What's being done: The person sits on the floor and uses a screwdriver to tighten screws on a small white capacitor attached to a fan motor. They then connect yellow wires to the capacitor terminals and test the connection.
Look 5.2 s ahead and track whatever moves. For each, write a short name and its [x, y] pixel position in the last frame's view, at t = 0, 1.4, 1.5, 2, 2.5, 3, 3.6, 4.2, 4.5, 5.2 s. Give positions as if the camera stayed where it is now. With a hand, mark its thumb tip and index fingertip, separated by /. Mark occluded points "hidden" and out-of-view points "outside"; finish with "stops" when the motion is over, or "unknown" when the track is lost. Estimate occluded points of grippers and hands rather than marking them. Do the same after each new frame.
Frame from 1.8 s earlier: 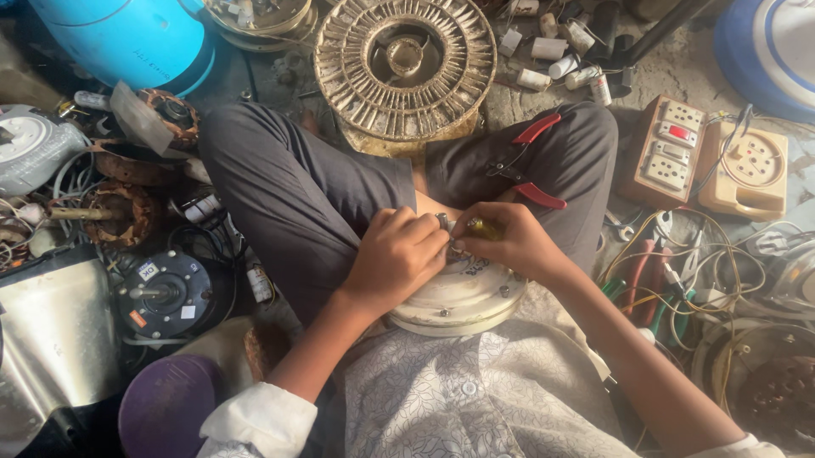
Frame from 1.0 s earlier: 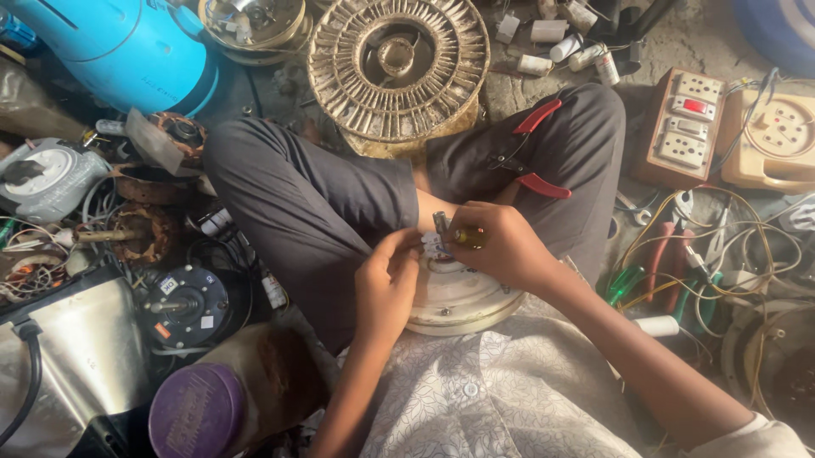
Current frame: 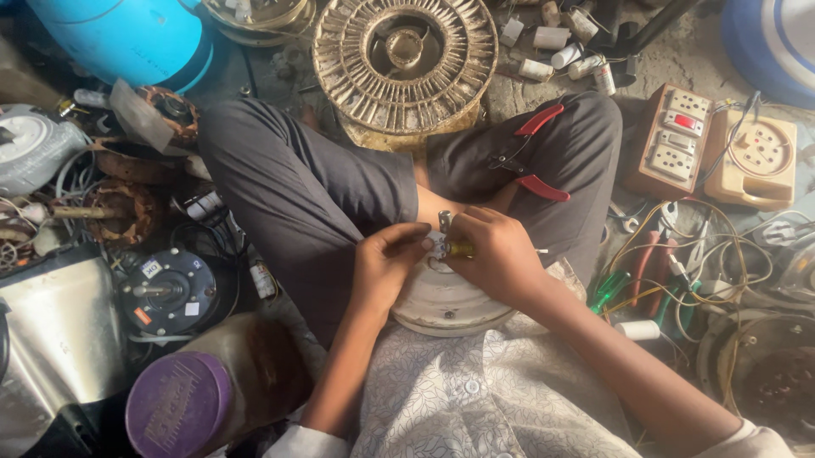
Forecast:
cream ceiling fan motor with capacitor: [451, 288] [455, 287] [456, 288] [456, 289] [453, 290] [456, 288] [458, 285] [454, 278] [455, 265] [451, 276]
yellow screwdriver: [458, 248] [476, 227] [476, 227] [477, 229] [468, 243] [476, 238] [492, 210] [563, 188] [543, 246] [522, 290]
left hand: [428, 246]/[429, 229] [441, 250]/[450, 225] [442, 250]/[450, 226] [427, 242]/[438, 223] [417, 244]/[423, 235] [425, 251]/[429, 238] [426, 254]/[437, 242] [439, 249]/[431, 223] [446, 253]/[425, 226] [453, 276]/[451, 213]
right hand: [448, 259]/[455, 237] [458, 251]/[463, 230] [458, 252]/[462, 230] [458, 246]/[455, 229] [451, 255]/[456, 239] [461, 257]/[457, 241] [470, 225]/[467, 216] [592, 173]/[583, 168] [559, 259]/[548, 235] [524, 303]/[512, 271]

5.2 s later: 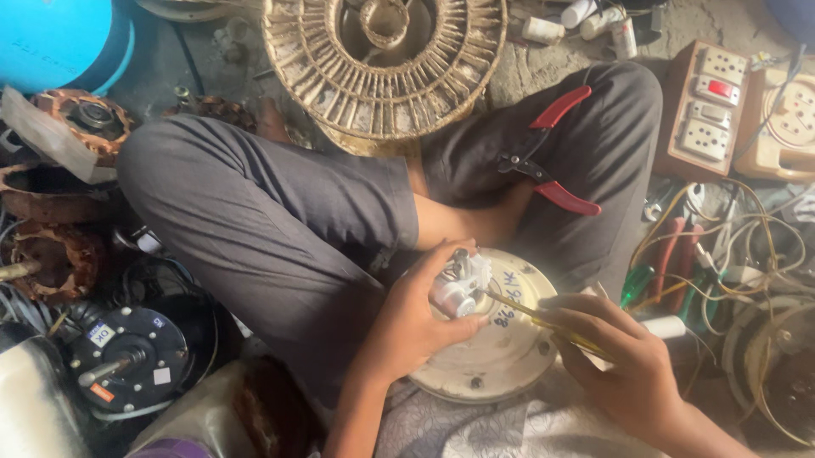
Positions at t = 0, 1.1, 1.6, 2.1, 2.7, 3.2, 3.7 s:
cream ceiling fan motor with capacitor: [479, 324] [483, 333] [486, 322] [487, 328] [497, 262] [399, 26] outside
yellow screwdriver: [560, 329] [572, 297] [631, 227] [633, 242] [685, 262] [684, 233] [684, 233]
left hand: [482, 324]/[471, 246] [502, 303]/[469, 248] [483, 278]/[458, 241] [481, 262]/[464, 257] [499, 223]/[487, 205] outside outside
right hand: [562, 343]/[549, 312] [577, 293]/[558, 283] [629, 248]/[635, 237] [621, 264]/[629, 260] [681, 257]/[666, 250] [649, 271]/[661, 261] [672, 176]/[673, 176]

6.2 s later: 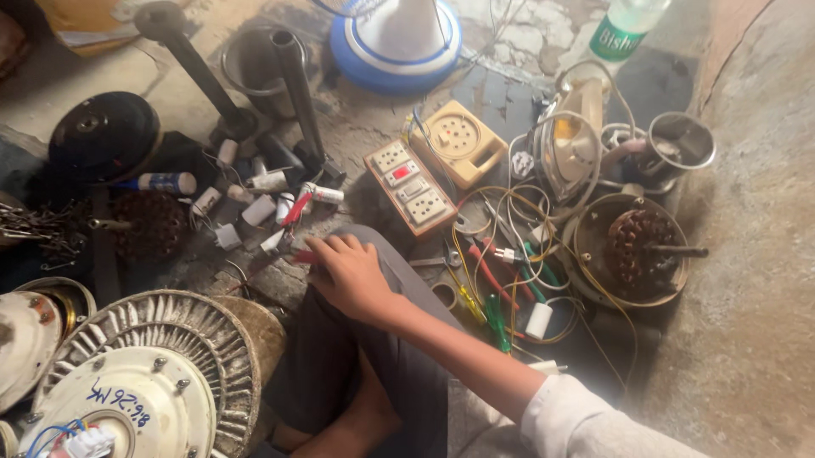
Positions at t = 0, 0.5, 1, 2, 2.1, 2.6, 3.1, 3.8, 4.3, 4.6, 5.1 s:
cream ceiling fan motor with capacitor: hidden [147, 444] [127, 436] stops
yellow screwdriver: [470, 302] [464, 269] [320, 327] outside outside outside outside outside outside outside outside
red-handled wire stripper: [295, 233] [307, 264] stops
right hand: [314, 277]/[310, 244] [472, 313]/[475, 300] [361, 327]/[349, 302] outside outside [264, 422]/[249, 402] [273, 416]/[258, 398] [283, 415]/[269, 398] [284, 423]/[270, 407] [291, 435]/[274, 420] [231, 388]/[220, 366]

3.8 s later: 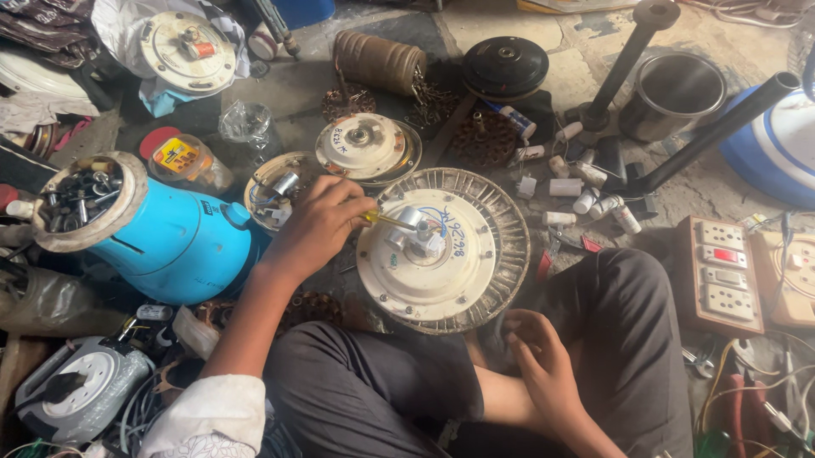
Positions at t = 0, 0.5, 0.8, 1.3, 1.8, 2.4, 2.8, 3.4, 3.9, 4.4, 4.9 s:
cream ceiling fan motor with capacitor: [425, 254] [428, 255] [430, 252] [428, 256] [416, 244] [395, 233] [400, 266] [453, 250] [442, 246] stops
yellow screwdriver: [379, 218] [400, 254] [414, 250] [429, 246] hidden hidden hidden hidden hidden hidden hidden
yellow test wires with plug: [732, 384] [732, 384] [732, 384] [732, 384] [732, 384] [732, 384] [732, 384] [732, 384] [738, 384] [762, 377] outside
left hand: [358, 222]/[374, 204] [398, 259]/[385, 274] [412, 257]/[406, 271] [431, 243]/[396, 257] [406, 194]/[374, 219] [361, 180]/[327, 201] [404, 228]/[383, 221] [624, 361]/[679, 409] [607, 359]/[665, 410] outside/[770, 421] outside
right hand: [511, 339]/[509, 318] [506, 344]/[503, 324] [503, 357]/[500, 335] [514, 289]/[515, 268] [462, 250]/[473, 213] [435, 238]/[457, 199] [470, 286]/[491, 240] [808, 394]/[805, 379] [750, 399]/[771, 398] outside outside

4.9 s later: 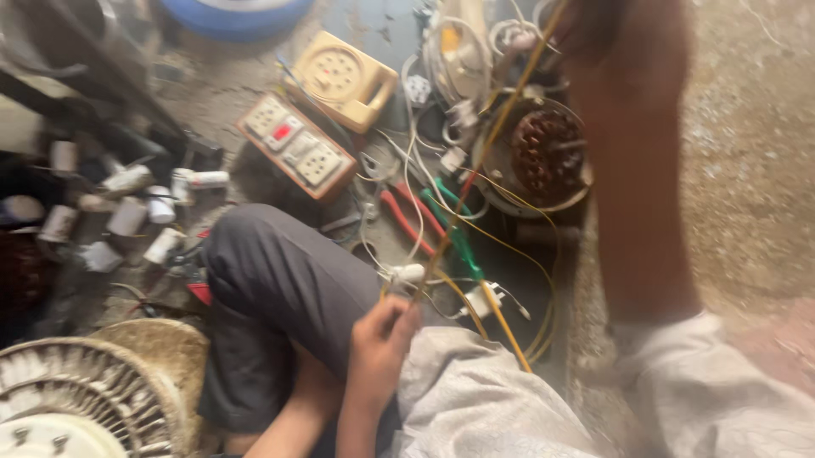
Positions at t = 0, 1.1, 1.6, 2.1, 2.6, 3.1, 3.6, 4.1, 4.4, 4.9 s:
yellow test wires with plug: [465, 191] [302, 214] [285, 97] [112, 201] [252, 262] [359, 349] [445, 355] [462, 334] [464, 324] [320, 447]
left hand: [415, 313]/[414, 326] [197, 360]/[193, 346] [72, 337]/[90, 316] outside outside outside outside/[150, 454] [157, 455]/[169, 447] outside [164, 454]/[174, 447]
right hand: [503, 69]/[500, 74] [290, 169]/[278, 174] [375, 27]/[366, 26] [418, 167]/[419, 178] [321, 278]/[334, 275] [412, 179]/[421, 178] [420, 232]/[434, 207] [423, 179]/[422, 173] [343, 151]/[332, 133] [335, 152]/[315, 140]

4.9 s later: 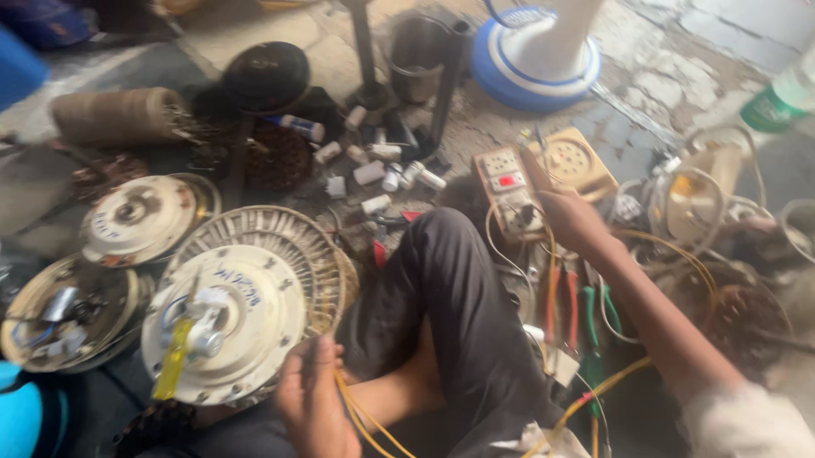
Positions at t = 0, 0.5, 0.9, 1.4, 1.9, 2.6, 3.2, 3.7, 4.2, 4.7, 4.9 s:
yellow test wires with plug: [382, 433] [399, 432] outside outside [376, 418] [376, 415] [380, 408] [382, 401] [403, 446] [364, 344] [375, 339]
left hand: [324, 343]/[326, 343] [362, 339]/[370, 339] [329, 350]/[337, 356] [333, 355]/[338, 362] [344, 355]/[343, 353] [350, 356]/[341, 358] [353, 359]/[352, 358] [349, 365]/[348, 363] [356, 368]/[359, 354] [373, 355]/[384, 352] [382, 349]/[394, 345]
right hand: [546, 210]/[535, 193] [378, 310]/[363, 308] [380, 309]/[381, 316] [373, 311]/[374, 317] [356, 335]/[362, 342] [353, 331]/[353, 333] [351, 331]/[345, 338] [356, 324]/[350, 335] [353, 336]/[345, 349] [557, 237]/[543, 231] [519, 213]/[532, 213]

